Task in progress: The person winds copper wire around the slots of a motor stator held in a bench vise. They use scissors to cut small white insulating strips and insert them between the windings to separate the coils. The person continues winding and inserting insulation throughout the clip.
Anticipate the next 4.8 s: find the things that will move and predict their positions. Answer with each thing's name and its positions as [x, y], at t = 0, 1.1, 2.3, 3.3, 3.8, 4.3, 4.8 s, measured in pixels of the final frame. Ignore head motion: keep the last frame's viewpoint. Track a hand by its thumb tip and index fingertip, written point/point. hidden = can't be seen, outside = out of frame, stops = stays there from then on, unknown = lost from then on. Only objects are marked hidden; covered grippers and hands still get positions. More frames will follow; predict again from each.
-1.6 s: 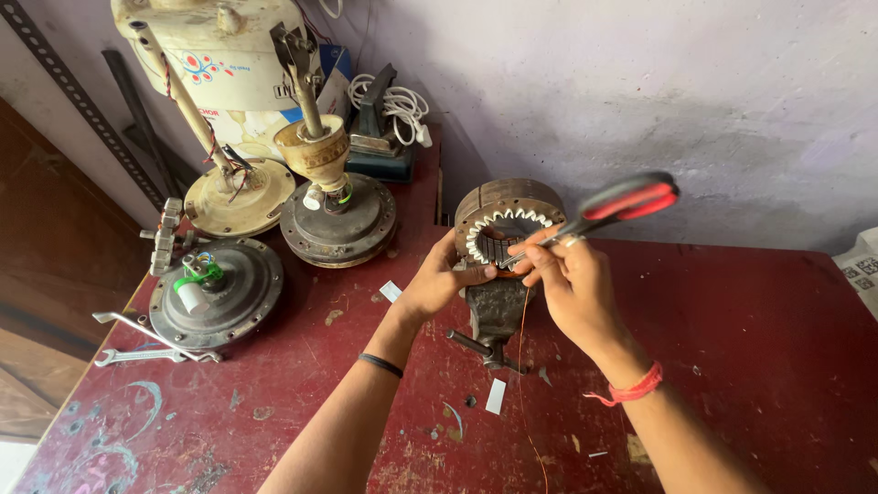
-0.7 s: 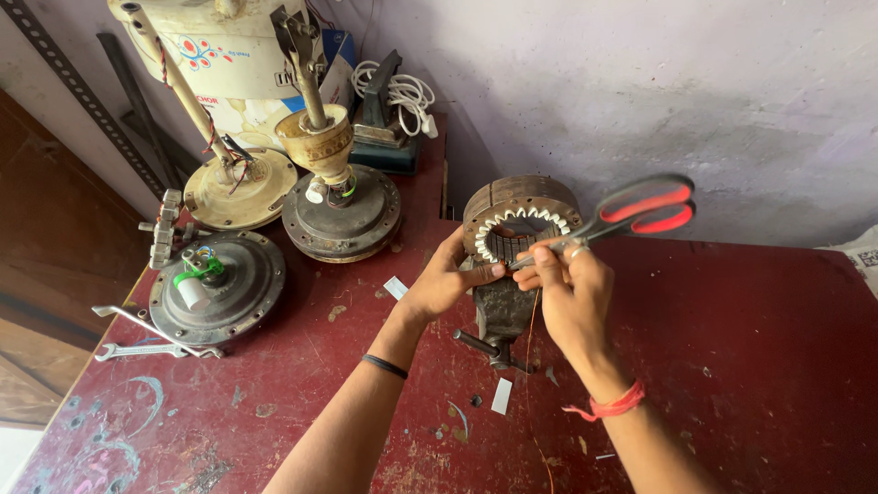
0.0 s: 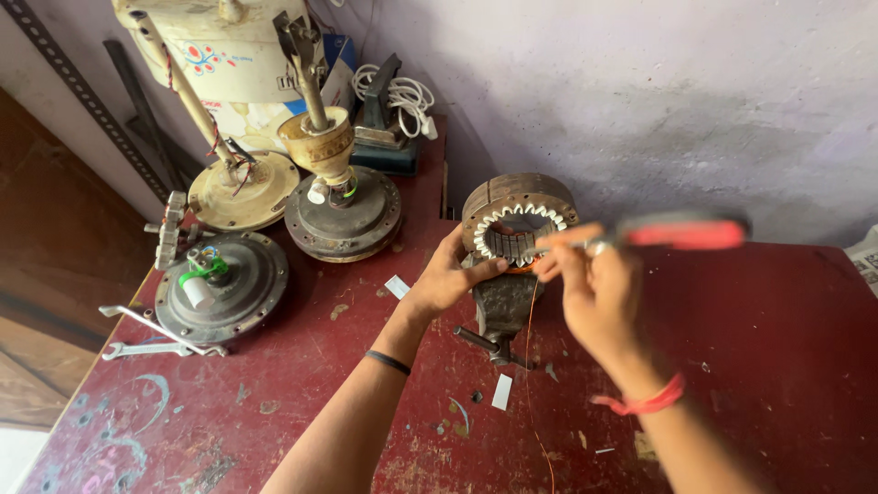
red and black scissors: [624, 237] [569, 251] [589, 365] [582, 369] stops
right hand: [561, 241]/[548, 244] [548, 266]/[530, 257] [586, 395]/[594, 410] [526, 260]/[558, 212] [525, 256]/[552, 233] [529, 263]/[553, 219] [531, 257]/[543, 205]

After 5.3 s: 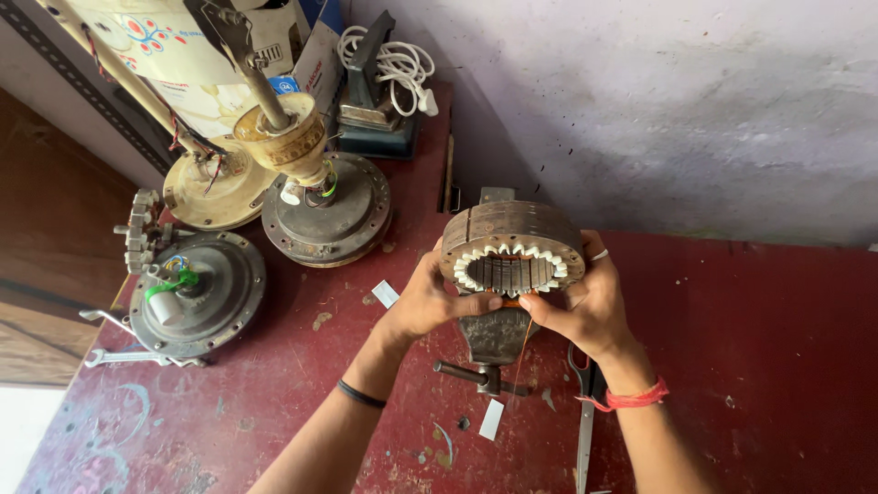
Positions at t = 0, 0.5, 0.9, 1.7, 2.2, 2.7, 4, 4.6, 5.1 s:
copper wire: [523, 357] [523, 357] [523, 357] [518, 345] [537, 362] [518, 372] [547, 308] [540, 270] [521, 259]
left hand: [498, 306]/[498, 247] [496, 309]/[501, 259] [483, 309]/[493, 258] [487, 305]/[495, 255] [492, 311]/[502, 263] [478, 292]/[480, 246] [512, 372]/[504, 355] [408, 279]/[424, 273] [446, 185]/[492, 230]
right hand: [529, 300]/[553, 240] [524, 298]/[550, 241] [511, 299]/[531, 239] [517, 315]/[535, 306] [544, 468]/[535, 469] outside/[556, 476] [572, 420]/[556, 416] [534, 288]/[539, 303] [528, 278]/[535, 279]

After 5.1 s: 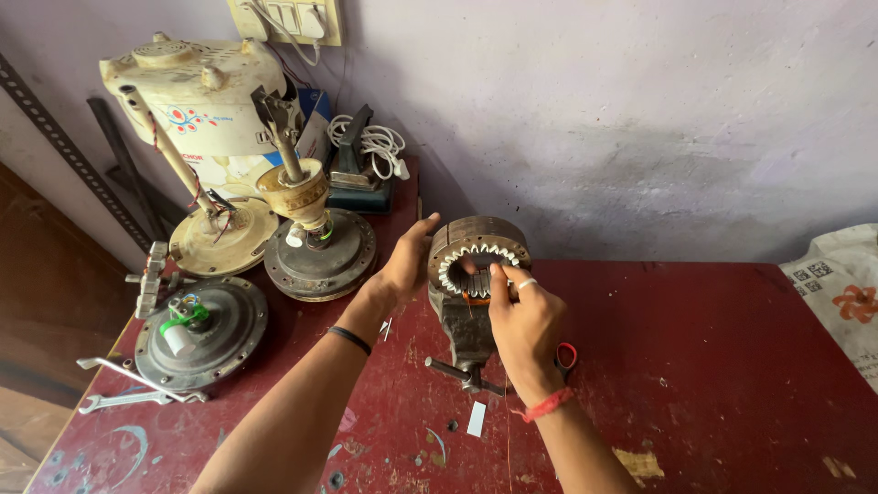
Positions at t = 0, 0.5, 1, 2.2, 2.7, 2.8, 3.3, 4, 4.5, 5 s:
copper wire: [488, 281] [490, 300] [490, 300] [480, 298] [497, 340] [501, 356] [500, 314] [501, 346] [501, 346] [515, 341]
left hand: [432, 216]/[466, 249] [435, 220]/[467, 243] [436, 230]/[468, 239] [417, 243]/[440, 238] [475, 301]/[467, 250] [473, 302]/[466, 257] [472, 302]/[468, 263] [473, 304]/[465, 260] [454, 298]/[419, 259] [519, 366]/[533, 371]
right hand: [496, 269]/[501, 271] [498, 310]/[503, 305] [497, 306]/[500, 300] [477, 306]/[477, 297] [489, 303]/[478, 305] [491, 303]/[478, 304] [497, 322]/[491, 318] [491, 298]/[489, 263] [496, 295]/[492, 267] [499, 296]/[493, 267]

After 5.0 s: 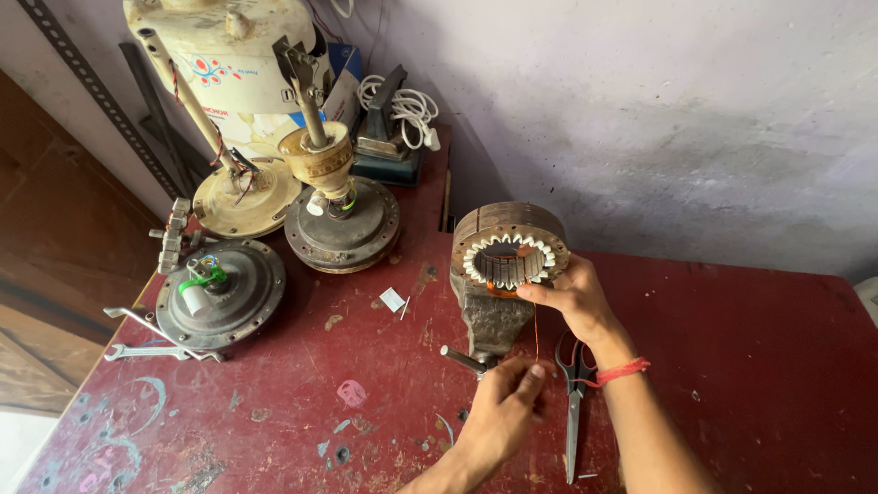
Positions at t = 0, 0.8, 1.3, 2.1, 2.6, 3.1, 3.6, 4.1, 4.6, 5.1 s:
red and black scissors: [573, 394] [573, 394] [573, 394] [573, 394] [573, 394] [574, 395] [649, 179] [590, 184] [541, 166] [527, 154]
copper wire: [536, 340] [516, 358] [526, 323] stops
left hand: [540, 370]/[554, 376] [510, 412]/[520, 425] [478, 351]/[438, 312] [494, 291]/[498, 238] [492, 290]/[495, 233] [491, 290]/[494, 242] [497, 290]/[495, 253] [494, 286]/[493, 244] [497, 280]/[496, 235] [498, 283]/[497, 229]
right hand: [525, 293]/[521, 260] [521, 293]/[516, 265] [520, 295]/[519, 258] [522, 290]/[515, 260] [539, 292]/[538, 265] [573, 414]/[587, 413] [619, 201]/[629, 188] [574, 190]/[572, 190] [525, 210]/[524, 199] [523, 199]/[528, 193]

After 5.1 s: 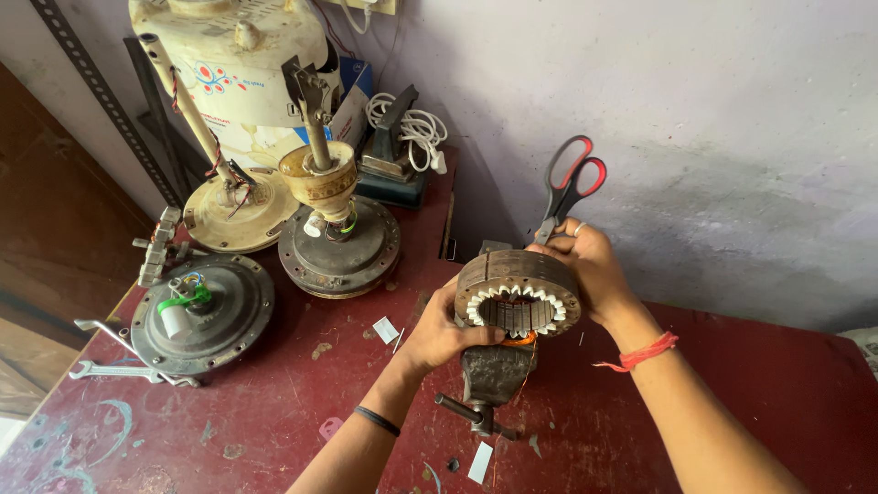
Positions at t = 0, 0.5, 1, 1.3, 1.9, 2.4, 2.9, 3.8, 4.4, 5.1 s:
red and black scissors: [551, 221] [536, 216] [541, 236] [613, 304] [618, 455] stops
copper wire: [530, 370] [530, 370] [530, 370] [530, 370] [529, 339] [530, 412] [530, 412] [530, 412] [530, 412] [531, 427]
left hand: [501, 339]/[503, 276] [497, 342]/[502, 284] [499, 345]/[501, 273] [499, 343]/[493, 262] [499, 350]/[499, 280] [501, 344]/[503, 294] [500, 344]/[498, 288] [501, 352]/[500, 281] [502, 345]/[505, 299] [504, 348]/[509, 309]
right hand: [534, 247]/[539, 239] [529, 247]/[531, 235] [539, 254]/[538, 253] [607, 311]/[607, 309] [530, 385]/[523, 349] [536, 345]/[518, 334] [541, 343]/[523, 324] [522, 348]/[551, 278] [530, 349]/[557, 307] [519, 470]/[525, 469]

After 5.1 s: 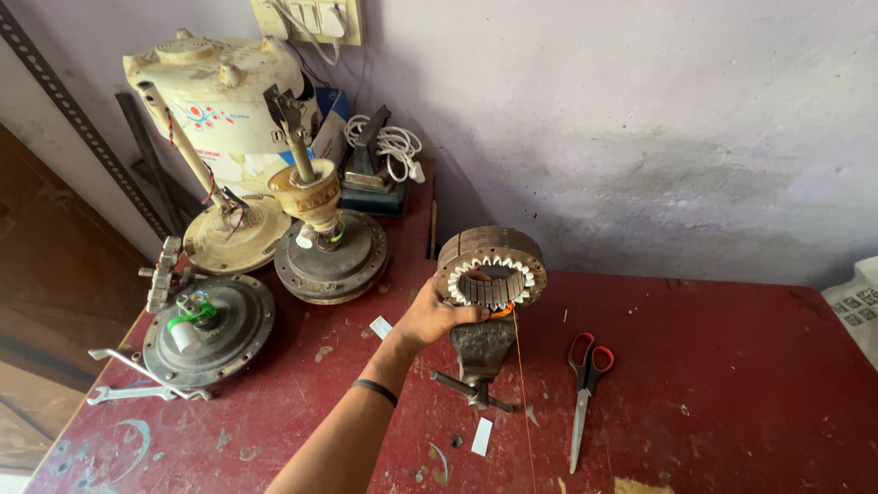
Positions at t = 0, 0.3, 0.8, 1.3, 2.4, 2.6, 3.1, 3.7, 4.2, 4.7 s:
copper wire: [523, 391] [519, 393] [514, 379] [510, 426] [515, 294] [509, 290] [498, 305] stops
left hand: [484, 314]/[486, 282] [486, 318]/[488, 284] [463, 322]/[444, 298] [513, 383]/[518, 368] [410, 270]/[419, 271] [422, 217]/[468, 252] [444, 231]/[481, 254] [443, 235]/[473, 246] [442, 237]/[472, 247] [433, 268]/[462, 265]
right hand: [517, 432]/[523, 433] [509, 458]/[523, 444] [503, 411]/[509, 401] outside [520, 294]/[525, 292] [516, 290]/[520, 288] [506, 316]/[516, 307] [505, 327]/[509, 319] stops

